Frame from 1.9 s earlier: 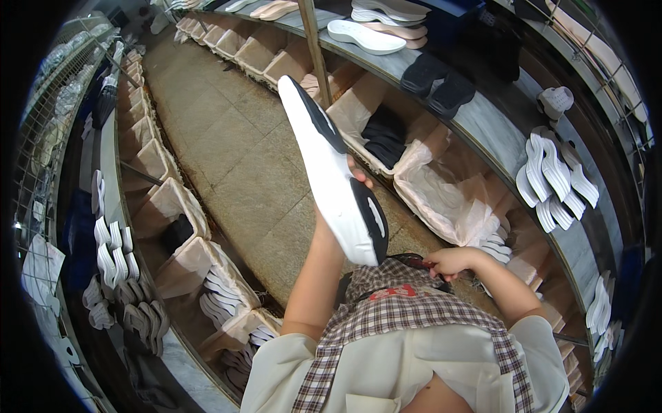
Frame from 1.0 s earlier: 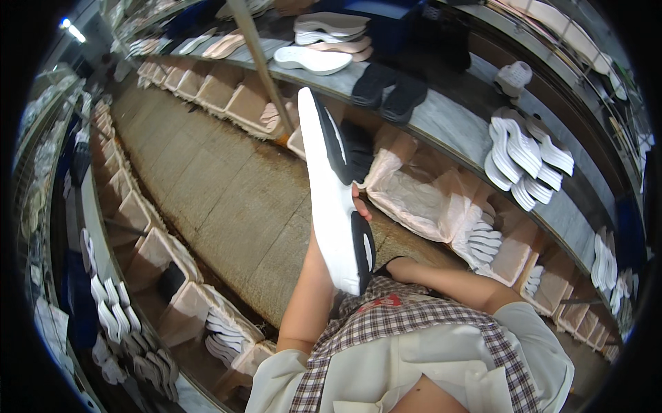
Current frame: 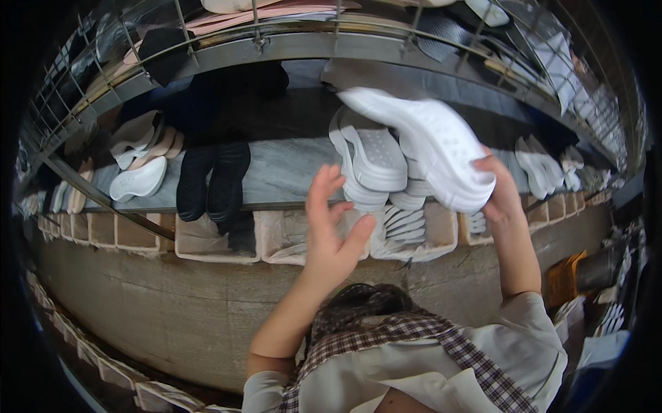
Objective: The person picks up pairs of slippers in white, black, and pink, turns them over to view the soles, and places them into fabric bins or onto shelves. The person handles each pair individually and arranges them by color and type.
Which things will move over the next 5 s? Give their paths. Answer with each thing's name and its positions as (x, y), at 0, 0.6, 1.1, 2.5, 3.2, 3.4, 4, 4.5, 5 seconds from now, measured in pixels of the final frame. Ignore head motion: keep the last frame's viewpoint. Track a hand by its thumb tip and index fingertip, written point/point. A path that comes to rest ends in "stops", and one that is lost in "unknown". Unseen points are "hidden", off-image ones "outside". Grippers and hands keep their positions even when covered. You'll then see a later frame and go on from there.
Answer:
white sole with black tread: (426, 145) (373, 71) stops
white sole with black tread: (337, 63) (337, 63) (332, 59) (216, 368) (221, 392) (214, 389) (203, 373) (189, 391) (201, 382)
white sole with black tread: (336, 80) (336, 80) (333, 76) (236, 356) (232, 377) (219, 368) (206, 346) (193, 370) (192, 336)
left hand: (367, 218)/(322, 168) (295, 254)/(271, 243) (296, 263)/(273, 255) (242, 329)/(251, 315) (234, 340)/(242, 324) (214, 353)/(222, 327) (202, 370)/(201, 339) (202, 367)/(196, 338) (232, 365)/(209, 329)
right hand: (479, 165)/(454, 141) (401, 65)/(408, 66) (343, 77)/(353, 78) (227, 310)/(232, 303) (222, 345)/(218, 337) (242, 379)/(216, 361) unknown

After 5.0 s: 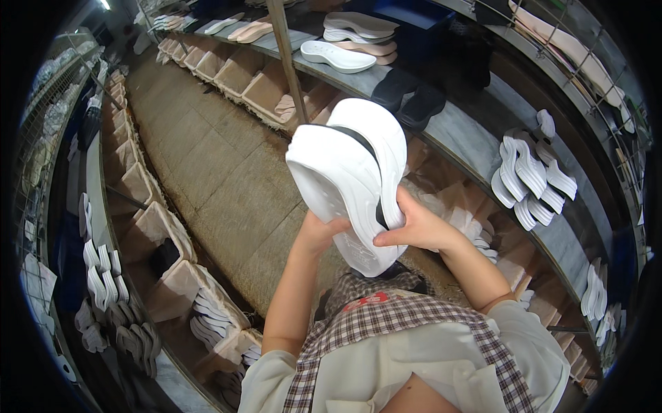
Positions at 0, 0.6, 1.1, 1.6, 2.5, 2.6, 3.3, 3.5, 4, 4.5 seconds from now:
white sole with black tread: (338, 196) (332, 199) (341, 192) (355, 197) (340, 188) (340, 188) (290, 204) (289, 210) (286, 226) (287, 209)
white sole with black tread: (381, 155) (368, 186) (383, 154) (391, 150) (377, 182) (378, 182) (314, 189) (305, 192) (304, 193) (310, 181)
left hand: (349, 217)/(344, 182) (337, 195)/(358, 178) (349, 213)/(344, 180) (354, 221)/(347, 188) (345, 199)/(335, 173) (345, 198)/(335, 173) (319, 198)/(346, 191) (314, 195)/(340, 186) (312, 189)/(336, 182) (319, 188)/(351, 187)
right hand: (375, 240)/(374, 181) (394, 185)/(373, 170) (378, 235)/(375, 187) (381, 241)/(380, 183) (398, 227)/(379, 197) (397, 230)/(380, 198) (360, 278)/(334, 216) (351, 289)/(322, 227) (355, 294)/(327, 234) (352, 272)/(358, 191)

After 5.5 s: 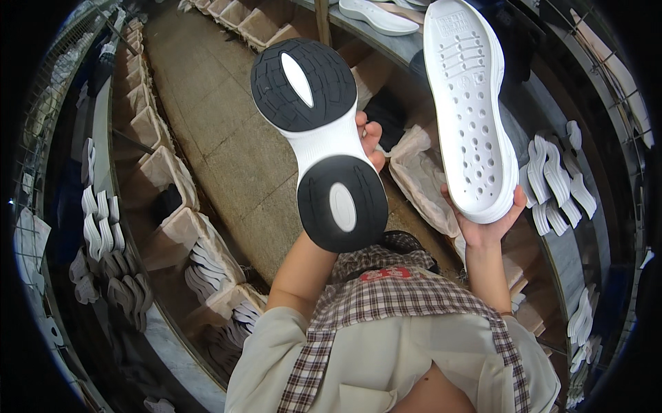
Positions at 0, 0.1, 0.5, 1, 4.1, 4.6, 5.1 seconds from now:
white sole with black tread: (324, 147) (324, 146) (328, 147) (470, 153) (579, 163) stops
white sole with black tread: (471, 114) (470, 115) (450, 122) (486, 187) hidden (569, 171) (569, 171)
left hand: (318, 130)/(356, 115) (320, 131)/(355, 114) (329, 137)/(357, 124) (455, 154)/(453, 142) unknown
right hand: (521, 188)/(487, 148) (521, 188)/(486, 148) (491, 184)/(463, 158) (503, 213)/(472, 182) (533, 348)/(548, 389) (402, 211)/(400, 205) (512, 92)/(522, 97)

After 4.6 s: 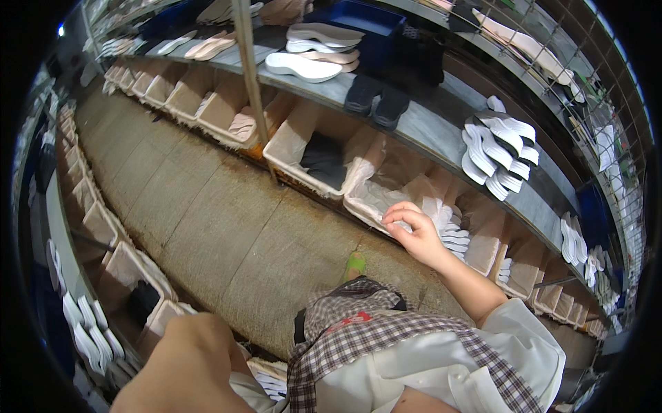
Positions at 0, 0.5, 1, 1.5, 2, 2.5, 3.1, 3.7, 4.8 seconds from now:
stack of black soles: (423, 62) (423, 62) (430, 89) (444, 102) (304, 64) (241, 77) (236, 100) (238, 116) (250, 135)
right hand: (389, 228)/(386, 224) (434, 96)/(442, 98) (435, 87)/(435, 88) (463, 124)/(462, 126) (329, 126)/(355, 104) (274, 146)/(310, 102) (268, 113)/(282, 91) (261, 97)/(279, 98) (262, 117)/(285, 125)

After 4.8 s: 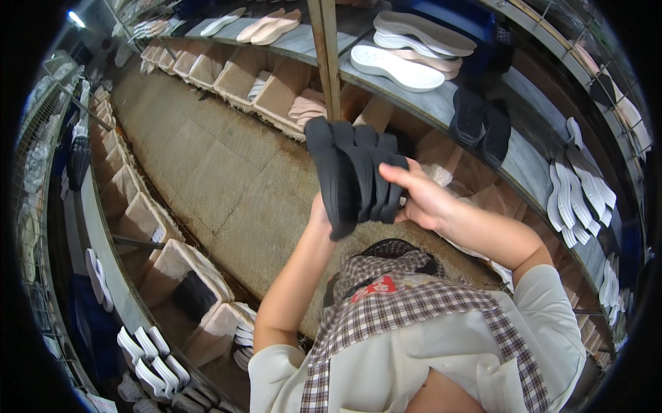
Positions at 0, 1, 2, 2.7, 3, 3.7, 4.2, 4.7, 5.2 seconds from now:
stack of black soles: (356, 176) (354, 154) (397, 164) (379, 182) (364, 186) (359, 198) (353, 200) (353, 182) (388, 192)
left hand: (337, 162)/(363, 157) (353, 171)/(348, 139) (404, 187)/(393, 147) (321, 176)/(353, 172) (332, 177)/(352, 166) (316, 190)/(335, 166) (308, 196)/(322, 170) (318, 178)/(327, 171) (364, 178)/(361, 160)
right hand: (383, 167)/(394, 159) (399, 197)/(407, 138) (414, 169)/(437, 117) (439, 178)/(419, 150) (426, 195)/(411, 151) (419, 191)/(394, 169) (426, 203)/(399, 175) (426, 196)/(393, 197) (426, 208)/(408, 178)

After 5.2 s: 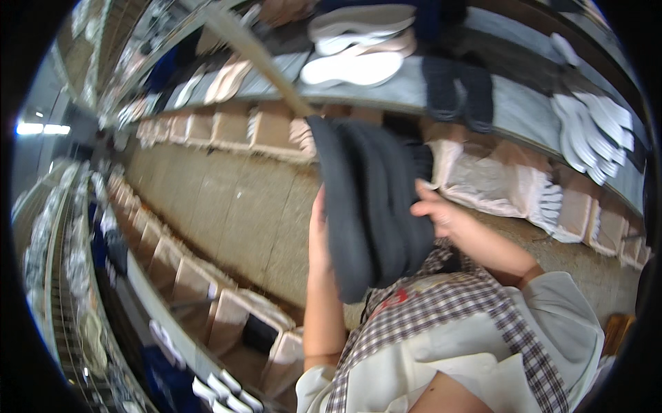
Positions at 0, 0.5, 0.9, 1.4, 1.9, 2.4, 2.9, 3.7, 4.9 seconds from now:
stack of black soles: (372, 209) (464, 182) (524, 199) (476, 205) (403, 202) (424, 118) (443, 116) (439, 118) (376, 117)
single black sole: (476, 93) (476, 93) (476, 97) (468, 162) (379, 199) (414, 132) (436, 132) (436, 135) (364, 116)
left hand: (340, 208)/(335, 188) (459, 154)/(444, 130) (474, 143)/(484, 114) (437, 260)/(435, 220) (390, 245)/(371, 214) (416, 142)/(396, 137) (439, 138)/(435, 132) (416, 182)/(417, 180) (357, 252)/(346, 240)
right hand: (415, 212)/(395, 182) (501, 191)/(476, 169) (547, 212)/(530, 192) (504, 202)/(486, 192) (421, 185)/(417, 199) (412, 105)/(420, 103) (424, 113)/(428, 98) (419, 113)/(423, 99) (393, 197)/(388, 191)

